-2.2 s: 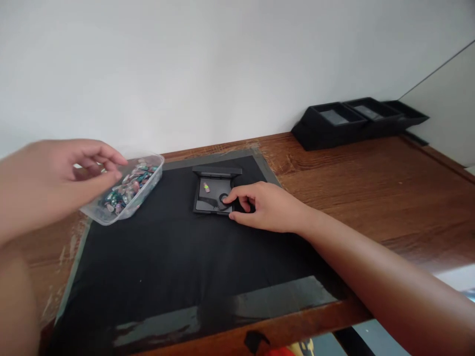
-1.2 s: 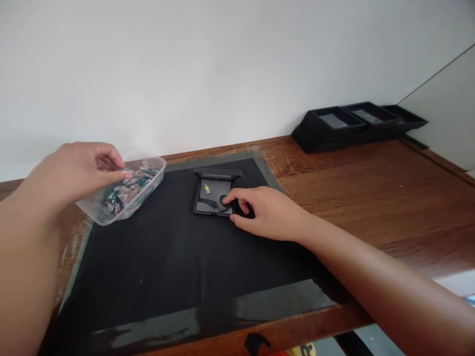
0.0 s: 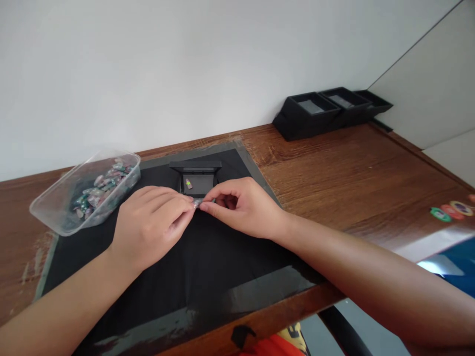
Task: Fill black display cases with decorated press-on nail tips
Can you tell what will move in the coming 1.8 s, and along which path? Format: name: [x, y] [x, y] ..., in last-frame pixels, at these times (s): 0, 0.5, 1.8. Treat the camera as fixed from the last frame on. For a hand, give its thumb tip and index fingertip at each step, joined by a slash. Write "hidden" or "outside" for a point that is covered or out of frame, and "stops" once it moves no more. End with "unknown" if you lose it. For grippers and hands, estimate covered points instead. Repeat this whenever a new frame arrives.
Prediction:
silver decorated nail tip: [197, 203] [199, 206] [210, 195]
left hand: [190, 198]/[188, 212] [194, 202]/[193, 213] [201, 210]/[196, 191]
right hand: [198, 206]/[204, 210] [196, 217]/[198, 208] [216, 200]/[204, 188]

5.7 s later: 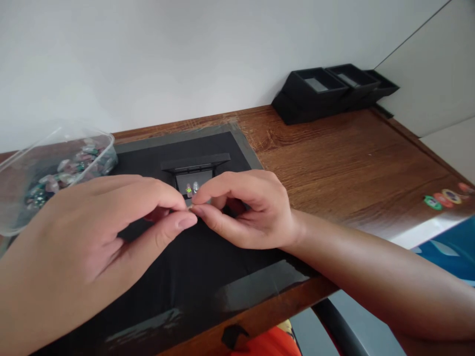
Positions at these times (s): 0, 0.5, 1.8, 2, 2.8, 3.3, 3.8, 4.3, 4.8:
beige decorated nail tip: [189, 208] [193, 204] [191, 209] [194, 210] [187, 202] [188, 192] [186, 206] [186, 200] [187, 193]

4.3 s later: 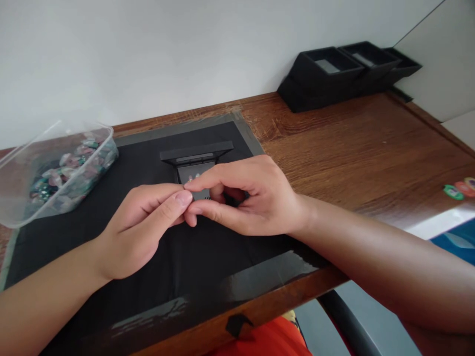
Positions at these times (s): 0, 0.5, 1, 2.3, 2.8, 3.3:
beige decorated nail tip: [188, 191] [189, 184] [201, 177] stops
left hand: [190, 191]/[193, 226] [189, 178]/[190, 213] [188, 188]/[185, 175] [193, 191]/[197, 193] [195, 193]/[202, 187] [195, 192]/[198, 192]
right hand: [186, 205]/[181, 196] [186, 192]/[185, 182] [199, 178]/[203, 173] [206, 177]/[208, 176] [211, 178]/[205, 176] [209, 184]/[212, 189]

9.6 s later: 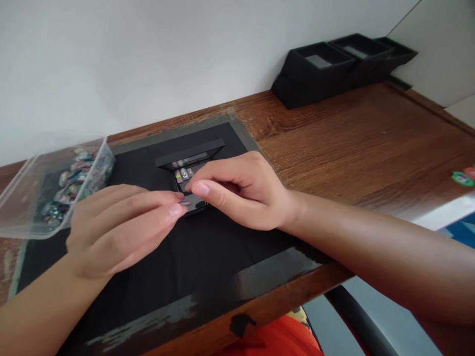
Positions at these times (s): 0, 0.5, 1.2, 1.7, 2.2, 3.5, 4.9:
purple glitter nail tip: hidden [186, 200] [188, 194] [192, 185] [193, 180] [196, 182] [198, 180]
right hand: [186, 192]/[191, 202] [180, 210]/[193, 209] [182, 205]/[177, 190] [197, 188]/[179, 174] [201, 184]/[192, 173] [201, 185]/[192, 178] [201, 184]/[195, 181]

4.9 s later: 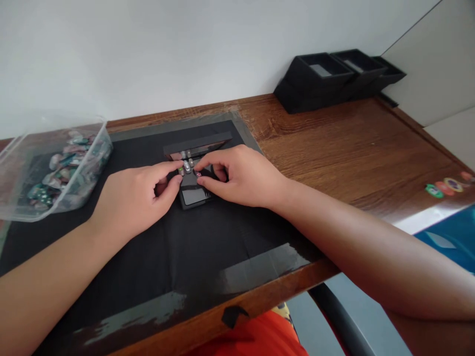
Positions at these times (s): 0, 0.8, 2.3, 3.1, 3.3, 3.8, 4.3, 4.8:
black hinged display case: [197, 172] [197, 172] [191, 163] stops
right hand: [201, 178]/[195, 174] [195, 178]/[186, 165] [202, 178]/[198, 172] [199, 178]/[202, 178] [207, 179]/[210, 182] [204, 170]/[212, 172] [201, 174]/[196, 172] [197, 169]/[200, 173]

